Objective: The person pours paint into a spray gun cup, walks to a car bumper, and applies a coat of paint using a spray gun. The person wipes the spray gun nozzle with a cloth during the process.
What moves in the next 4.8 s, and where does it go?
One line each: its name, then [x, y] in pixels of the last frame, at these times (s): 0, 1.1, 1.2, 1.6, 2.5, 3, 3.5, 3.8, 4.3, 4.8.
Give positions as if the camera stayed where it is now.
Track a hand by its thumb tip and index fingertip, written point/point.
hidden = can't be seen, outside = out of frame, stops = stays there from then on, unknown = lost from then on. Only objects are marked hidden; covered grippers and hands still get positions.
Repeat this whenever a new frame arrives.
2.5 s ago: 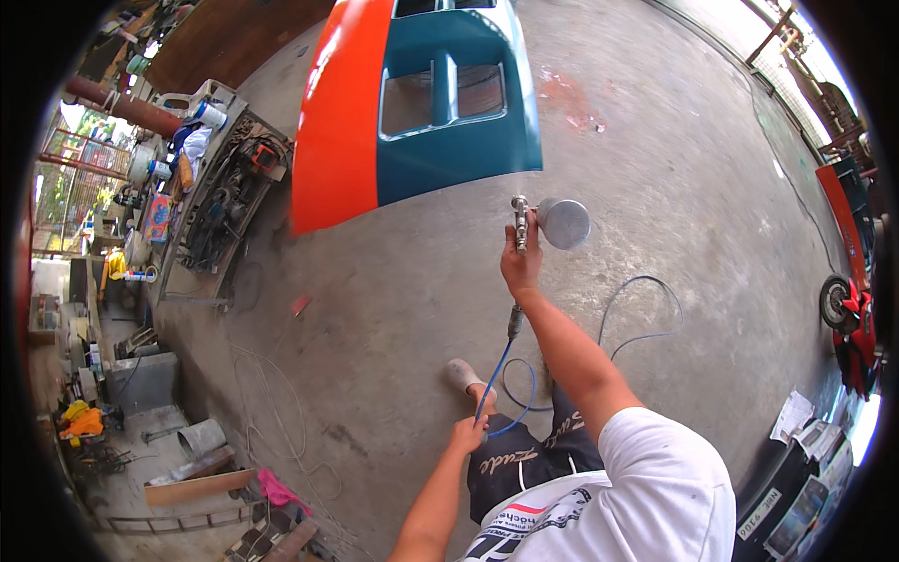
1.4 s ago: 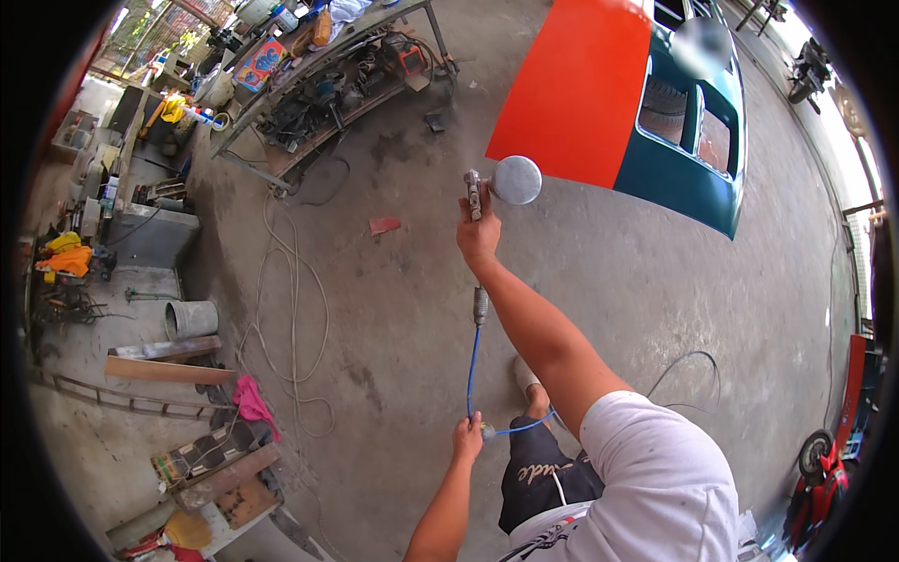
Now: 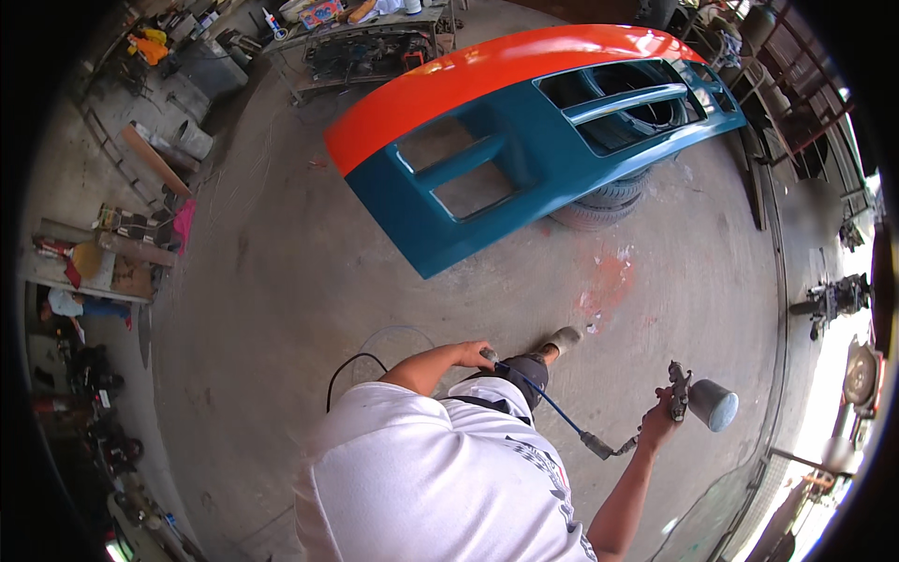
metal spray gun with paint cup: [694, 398] [814, 204] [807, 187] [785, 141] [749, 98] [751, 122] [729, 83] [713, 61] [687, 35] [714, 53]
blue air hose with ball filter: [534, 386] [751, 237] [752, 225] [763, 194] [774, 169] [781, 173] [771, 153] [762, 134] [747, 114] [761, 130]
left hand: [491, 370]/[494, 355] [742, 228]/[738, 228] [747, 219]/[743, 218] [748, 188]/[743, 189] [780, 183]/[777, 186] [786, 184]/[782, 187] [779, 164]/[776, 166] [772, 146]/[769, 148] [761, 124]/[759, 129] [772, 144]/[769, 148]
right hand: [667, 390]/[665, 389] [805, 209]/[804, 205] [800, 195]/[799, 193] [786, 149]/[782, 144] [754, 105]/[750, 103] [759, 128]/[755, 128] [736, 89]/[732, 91] [719, 67]/[714, 69] [691, 40]/[686, 40] [720, 60]/[713, 59]

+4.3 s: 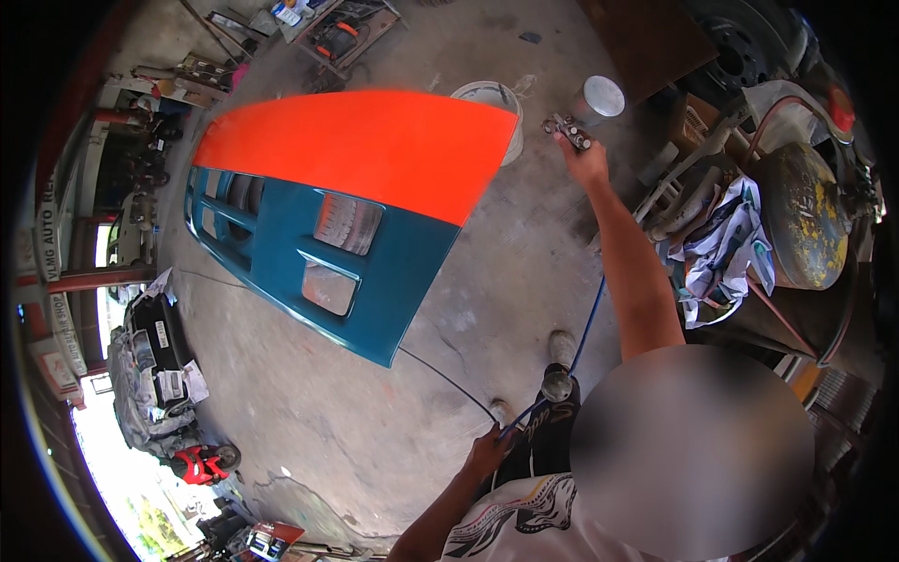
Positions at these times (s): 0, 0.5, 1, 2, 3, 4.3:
metal spray gun with paint cup: [580, 119] [537, 205] [436, 376] [433, 413] [256, 330] [186, 252]
blue air hose with ball filter: [549, 391] [531, 436] [450, 489] [297, 436] [226, 383] [194, 325]
left hand: [510, 433]/[510, 427] [476, 462]/[474, 455] [401, 493]/[406, 488] [253, 433]/[263, 430] [202, 379]/[208, 379] [182, 335]/[185, 336]
right hand: [555, 134]/[568, 132] [510, 235]/[525, 218] [418, 395]/[436, 381] [411, 397]/[433, 399] [247, 321]/[257, 319] [183, 254]/[187, 251]

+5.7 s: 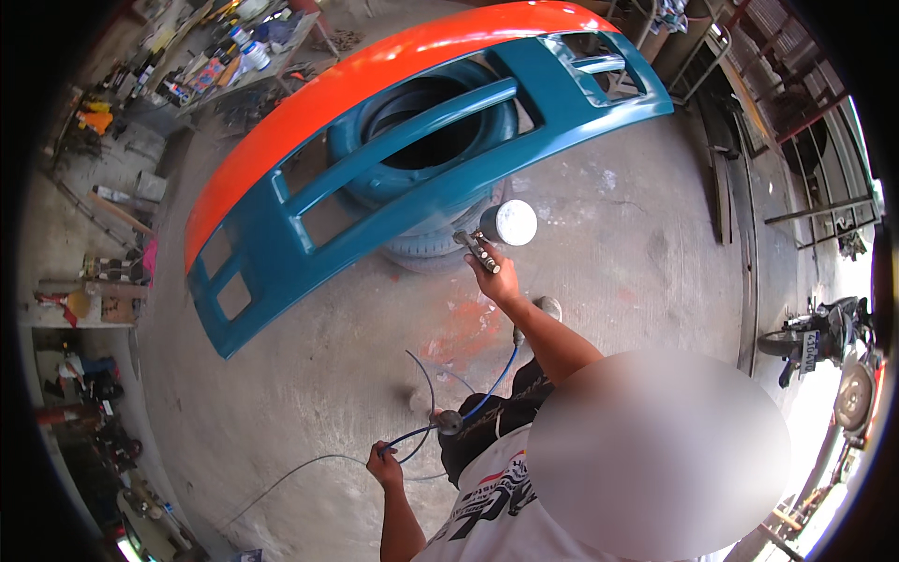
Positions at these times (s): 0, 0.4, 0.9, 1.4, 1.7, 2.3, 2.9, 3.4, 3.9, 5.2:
metal spray gun with paint cup: [490, 237] [613, 172] [677, 140] [708, 118] [686, 117] [585, 142] [336, 255] [233, 323] [206, 333] [546, 133]
blue air hose with ball filter: [447, 423] [561, 368] [626, 302] [649, 247] [640, 280] [523, 385] [425, 457] [398, 465] [369, 460] [477, 365]
left hand: [382, 447]/[388, 445] [484, 370]/[484, 375] [569, 308]/[564, 312] [614, 276]/[606, 288] [585, 303]/[575, 312] [450, 424]/[447, 428] [392, 499]/[401, 503] [389, 516]/[399, 517] [384, 518]/[390, 515] [388, 378]/[394, 385]
right hand: [468, 259]/[479, 243] [596, 182]/[599, 175] [665, 140]/[667, 141] [692, 114]/[694, 118] [672, 117]/[671, 124] [564, 158]/[571, 170] [328, 276]/[342, 275] [234, 343]/[246, 340] [207, 350]/[217, 349] [522, 148]/[526, 154]

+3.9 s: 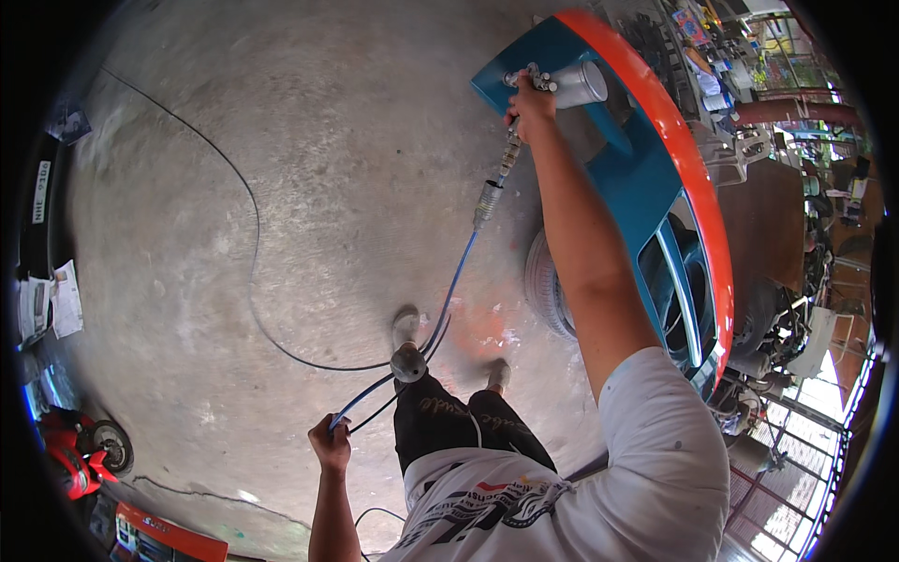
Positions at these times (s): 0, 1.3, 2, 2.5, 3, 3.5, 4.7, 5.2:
metal spray gun with paint cup: [555, 84] [688, 415] [684, 461] [690, 461] [702, 438] [705, 378] [566, 43] [634, 125]
blue air hose with ball filter: [407, 365] [573, 439] [637, 483] [649, 470] [640, 491] [616, 482] [577, 346] [591, 383]
left hand: [336, 420]/[346, 424] [573, 396]/[566, 402] [642, 463]/[641, 458] [648, 463]/[646, 458] [632, 469]/[630, 463] [574, 459]/[575, 451] [464, 431]/[457, 427] [480, 437]/[473, 431]
right hand: [520, 74]/[515, 89] [684, 408]/[677, 405] [682, 452]/[676, 454] [689, 453]/[682, 455] [699, 433]/[690, 435] [698, 374]/[687, 378] [537, 35]/[536, 57] [606, 112]/[605, 133]

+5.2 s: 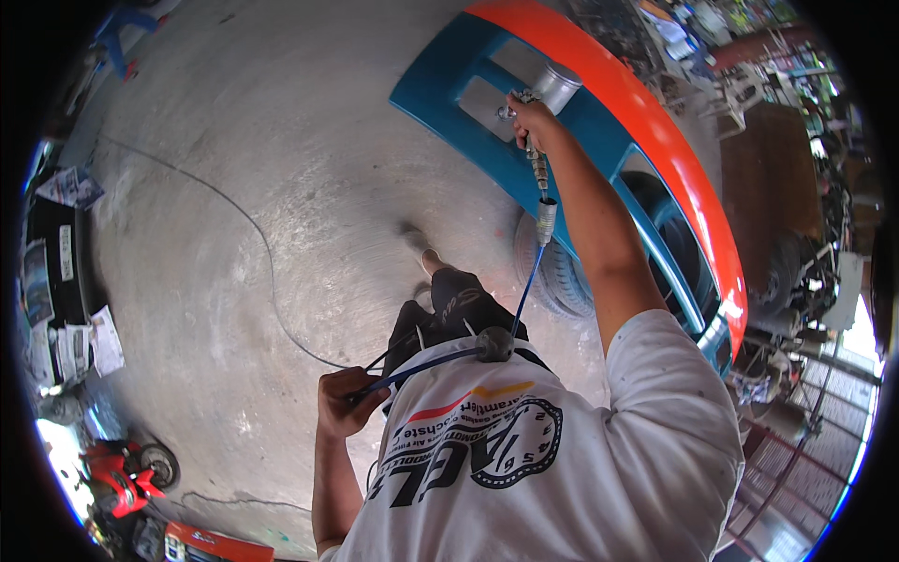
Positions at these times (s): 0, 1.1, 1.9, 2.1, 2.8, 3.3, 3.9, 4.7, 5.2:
metal spray gun with paint cup: [537, 97] [710, 358] [722, 418] [725, 422] [722, 379] [699, 306] [610, 172] [472, 50] [613, 171]
blue air hose with ball filter: [493, 346] [624, 439] [673, 460] [679, 452] [673, 480] [637, 468] [599, 421] [495, 292] [592, 421]
left hand: [386, 390]/[381, 385] [590, 425]/[592, 420] [670, 450]/[669, 445] [671, 452]/[671, 447] [646, 459]/[653, 453] [556, 458]/[563, 445] [458, 461]/[462, 443] [386, 411]/[390, 392] [457, 462]/[465, 440]
right hand: [504, 94]/[511, 113] [702, 347]/[693, 355] [718, 408]/[711, 414] [720, 411]/[714, 418] [716, 372]/[708, 376] [686, 300]/[677, 307] [581, 164]/[577, 177] [443, 49]/[442, 63] [582, 163]/[578, 176]

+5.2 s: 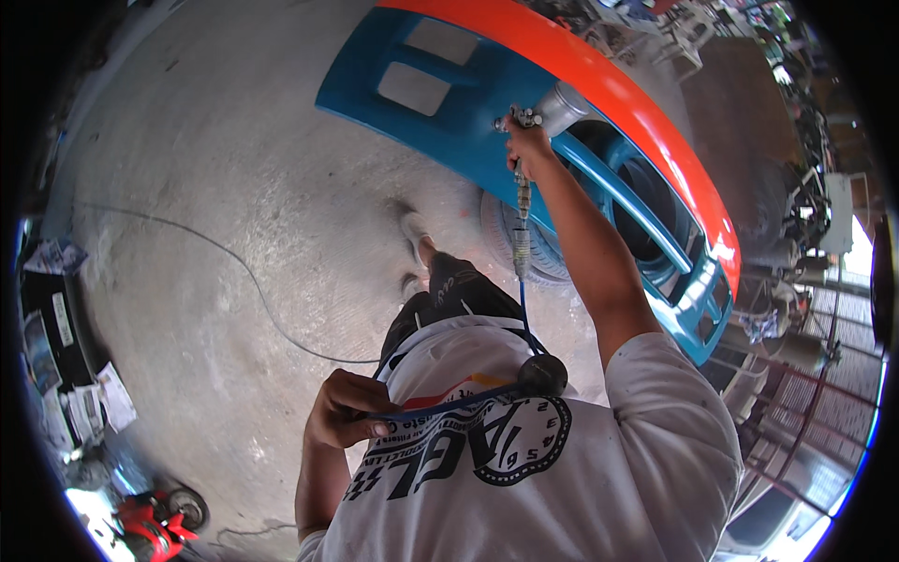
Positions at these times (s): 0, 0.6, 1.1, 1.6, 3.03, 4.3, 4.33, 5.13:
metal spray gun with paint cup: [539, 115] [676, 268] [717, 349] [730, 378] [656, 242] [372, 27] [375, 29] [611, 163]
blue air hose with ball filter: [541, 377] [621, 441] [687, 448] [707, 434] [645, 442] [390, 196] [395, 198] [616, 410]
left hand: [387, 436]/[396, 411] [538, 443]/[542, 424] [671, 438]/[670, 431] [702, 431]/[700, 425] [548, 469]/[561, 451] [312, 355]/[319, 335] [312, 356]/[320, 335] [503, 470]/[513, 443]
right hand: [504, 115]/[505, 130] [659, 256]/[650, 265] [708, 339]/[702, 340] [726, 365]/[720, 368] [638, 234]/[631, 241] [346, 35]/[347, 47] [349, 36]/[350, 48] [582, 157]/[578, 168]

